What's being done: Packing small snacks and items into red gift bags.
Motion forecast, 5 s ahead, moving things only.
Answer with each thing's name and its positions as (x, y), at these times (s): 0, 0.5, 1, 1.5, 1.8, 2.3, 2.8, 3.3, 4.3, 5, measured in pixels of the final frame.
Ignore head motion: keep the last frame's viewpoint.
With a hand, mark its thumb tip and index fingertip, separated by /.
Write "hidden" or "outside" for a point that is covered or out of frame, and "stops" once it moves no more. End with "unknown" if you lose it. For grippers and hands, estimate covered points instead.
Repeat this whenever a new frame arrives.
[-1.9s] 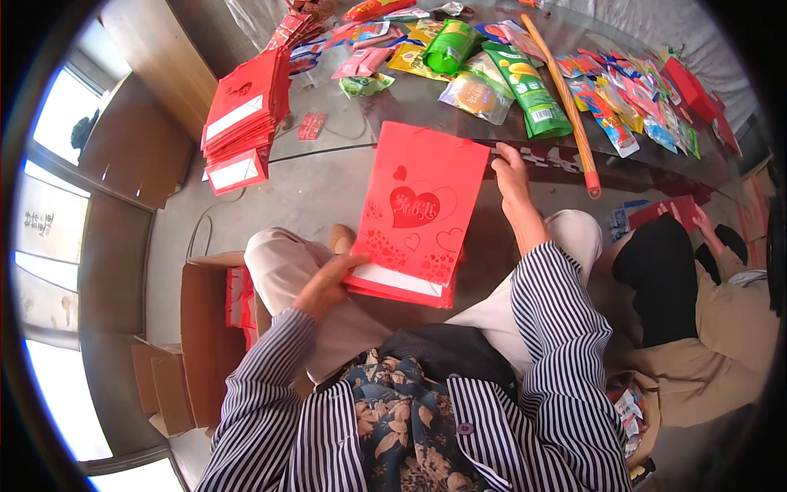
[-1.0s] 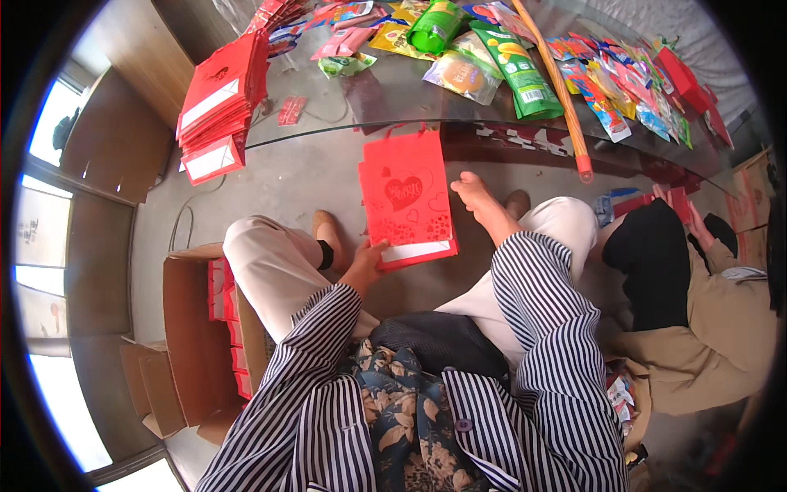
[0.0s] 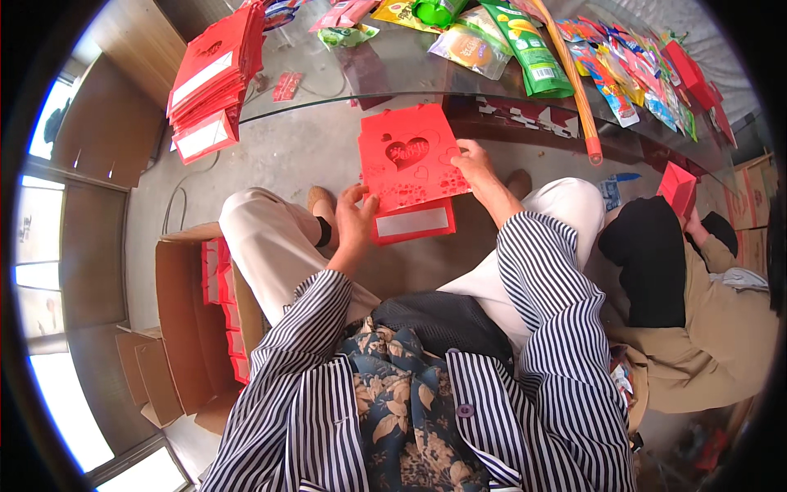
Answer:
red gift bag with heart: (412, 157) (390, 169) (385, 192) (385, 186) (375, 201) (371, 195) (391, 195) (425, 219) (438, 229) (439, 161)
left hand: (375, 197)/(367, 188) (343, 183)/(347, 182) (293, 165)/(321, 175) (319, 188)/(319, 176) (309, 187)/(310, 163) (317, 183)/(318, 158) (433, 263)/(445, 220) (327, 153)/(308, 126) (324, 169)/(353, 167) (365, 187)/(386, 184)
right hand: (451, 159)/(454, 145) (443, 188)/(440, 177) (453, 205)/(444, 192) (465, 185)/(446, 175) (481, 168)/(468, 154) (414, 242)/(417, 239) unknown

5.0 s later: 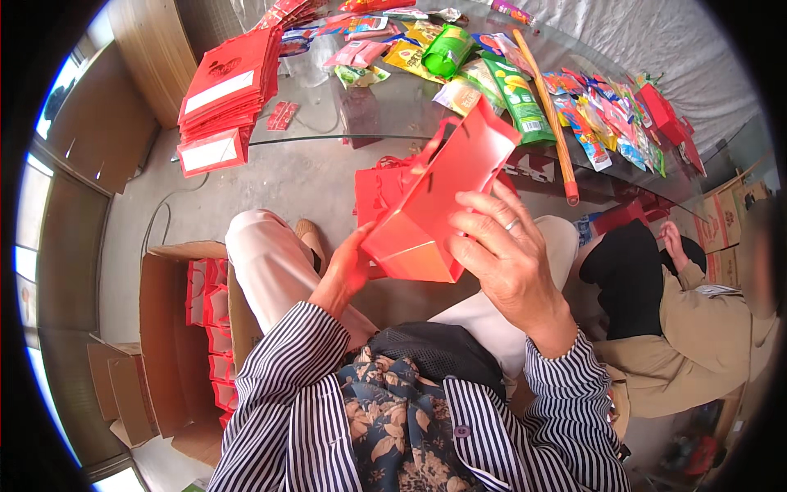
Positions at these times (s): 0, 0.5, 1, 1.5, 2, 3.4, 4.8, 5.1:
red gift bag with heart: (437, 203) (407, 203) (395, 205) (385, 197) stops
clear packet with round yellow cake: (461, 96) (461, 96) (461, 96) (461, 96) (461, 96) (461, 96) (414, 149) hidden
left hand: (361, 223)/(379, 222) (353, 190)/(349, 161) (372, 201)/(379, 182) (360, 203)/(368, 182) (375, 201)/(385, 180) (359, 196)/(370, 174) stops
right hand: (462, 254)/(462, 241) (429, 244)/(427, 238) (421, 238)/(413, 229) (398, 124)/(389, 105) (359, 109)/(359, 86) (500, 137)/(507, 126) (462, 147)/(445, 151) (444, 191)/(434, 190)

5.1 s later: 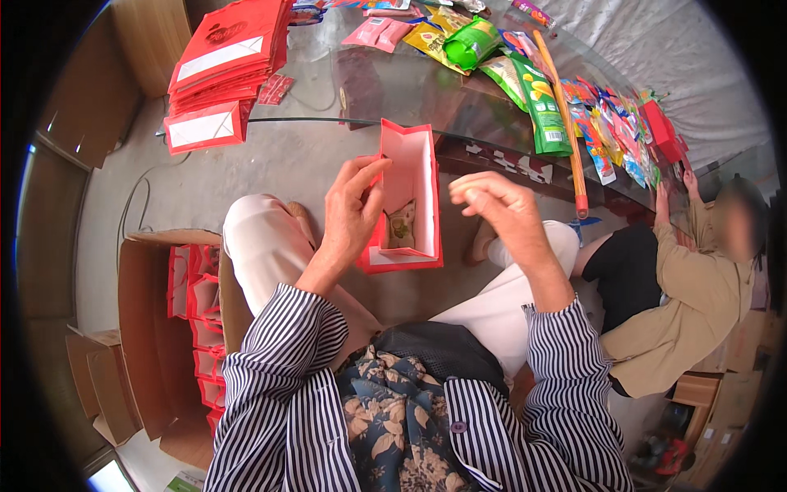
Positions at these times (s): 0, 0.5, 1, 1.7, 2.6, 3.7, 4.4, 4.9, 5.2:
red gift bag with heart: (407, 194) (408, 195) (407, 195) (409, 197) (410, 195) (409, 188) (414, 187) (413, 182) (422, 186)
tall green and yellow snack pouch: (540, 105) (540, 105) (536, 91) (568, 92) (407, 192) (408, 185) (401, 204) (402, 200) (417, 200)
left hand: (373, 185)/(386, 162) (376, 188)/(388, 166) (375, 189)/(387, 166) (374, 189)/(388, 166) (385, 188)/(398, 165) (374, 183)/(384, 161) (377, 187)/(385, 167) (382, 184)/(390, 162) (390, 191)/(393, 164)
right hand: (470, 194)/(459, 192) (543, 161)/(568, 136) (527, 122)/(558, 101) (553, 109)/(561, 89) (421, 185)/(429, 159) (446, 221)/(440, 214) (411, 205)/(409, 193) (410, 196)/(403, 182) (438, 165)/(434, 156)

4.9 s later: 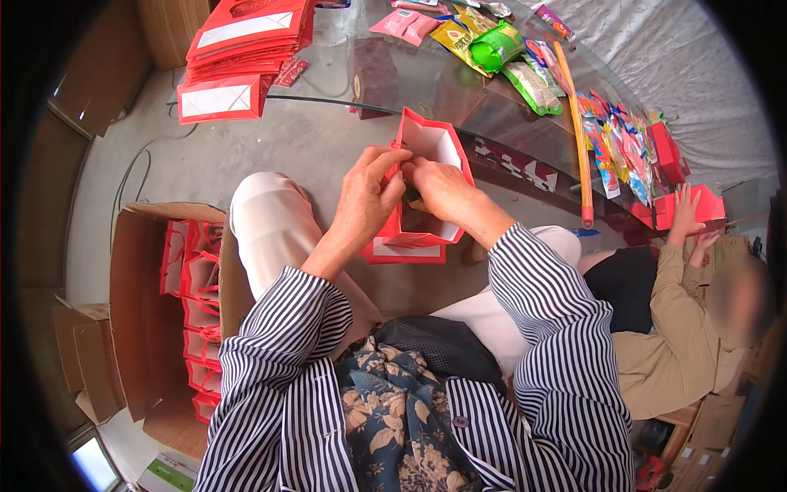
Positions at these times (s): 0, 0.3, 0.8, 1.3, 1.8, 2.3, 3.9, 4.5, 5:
red gift bag with heart: (428, 176) (437, 180) (431, 194) (431, 195) (433, 192) (432, 194) (436, 196) (441, 183) (444, 186)
tall green and yellow snack pouch: (412, 193) (435, 197) stops
clear packet with round yellow cake: hidden hidden (624, 152) (624, 152) (624, 152) (624, 152) (610, 123) (488, 196) (442, 222)
left hand: (397, 175)/(407, 153) (404, 182)/(410, 155) (399, 187)/(400, 148) (398, 187)/(398, 150) (403, 188)/(400, 152) (405, 188)/(402, 153) (403, 186)/(397, 151) (408, 171)/(405, 145) (414, 176)/(409, 148)
right hand: (420, 190)/(414, 175) (455, 162)/(453, 152) (519, 162)/(519, 149) (579, 169)/(587, 153) (542, 151)/(548, 130) (585, 157)/(595, 144) (614, 155)/(618, 139) (544, 208)/(528, 191) (465, 231)/(460, 227)

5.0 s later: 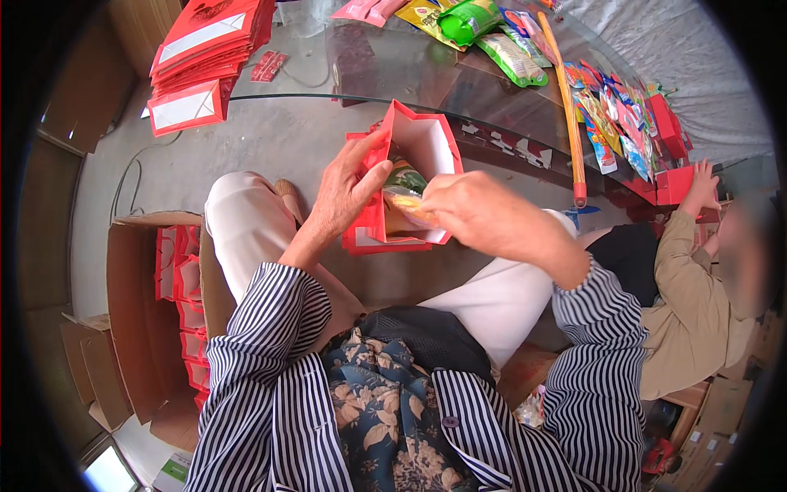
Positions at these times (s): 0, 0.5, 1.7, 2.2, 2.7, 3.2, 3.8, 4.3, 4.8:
red gift bag with heart: (418, 170) (414, 170) (425, 158) (411, 156) (333, 151) (98, 264) (112, 386) (145, 356) (150, 320)
tall green and yellow snack pouch: (405, 178) (405, 178) (405, 178) (405, 178) (358, 162) (155, 302) (113, 348) (168, 327) hidden
left hand: (385, 162)/(380, 133) (377, 154)/(375, 134) (404, 160)/(411, 161) (412, 128)/(444, 148) (235, 27)/(329, 25) unknown
right hand: (439, 215)/(435, 212) (461, 167)/(448, 151) (468, 160)/(457, 145) (430, 207)/(423, 187) (476, 191)/(471, 175) (469, 191)/(458, 184) (468, 181)/(457, 174) (463, 185)/(452, 180) (530, 196)/(524, 181)

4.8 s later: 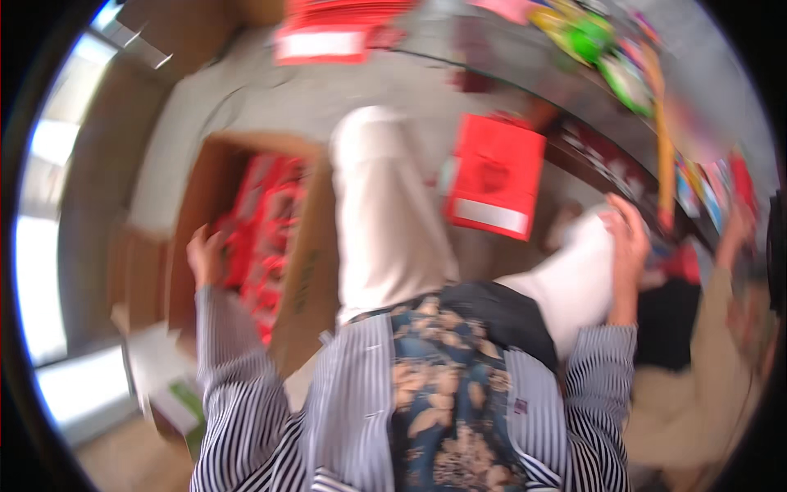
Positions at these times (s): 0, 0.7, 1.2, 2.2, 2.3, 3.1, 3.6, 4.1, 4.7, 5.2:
blue and red snack packet: hidden hidden hidden hidden hidden (679, 299) (518, 27) stops
white snack packet with red logo: hidden hidden hidden hidden hidden (703, 324) (590, 22) (607, 70) (603, 75) (603, 75)
left hand: (212, 237)/(205, 228) (360, 56)/(370, 38) (419, 45)/(432, 37) (522, 127)/(527, 122) (527, 130)/(531, 125) (529, 142)/(536, 136) (516, 100)/(514, 90) (528, 106)/(528, 96) (517, 126)/(521, 113) (513, 135)/(519, 121)
right hand: (612, 210)/(609, 194) (633, 399)/(636, 394) (596, 392)/(604, 392) (576, 397)/(583, 399) (574, 398)/(581, 400) (684, 343)/(689, 340) (585, 50)/(589, 43) (597, 106)/(594, 95) (617, 167)/(609, 158) (592, 170)/(584, 162)

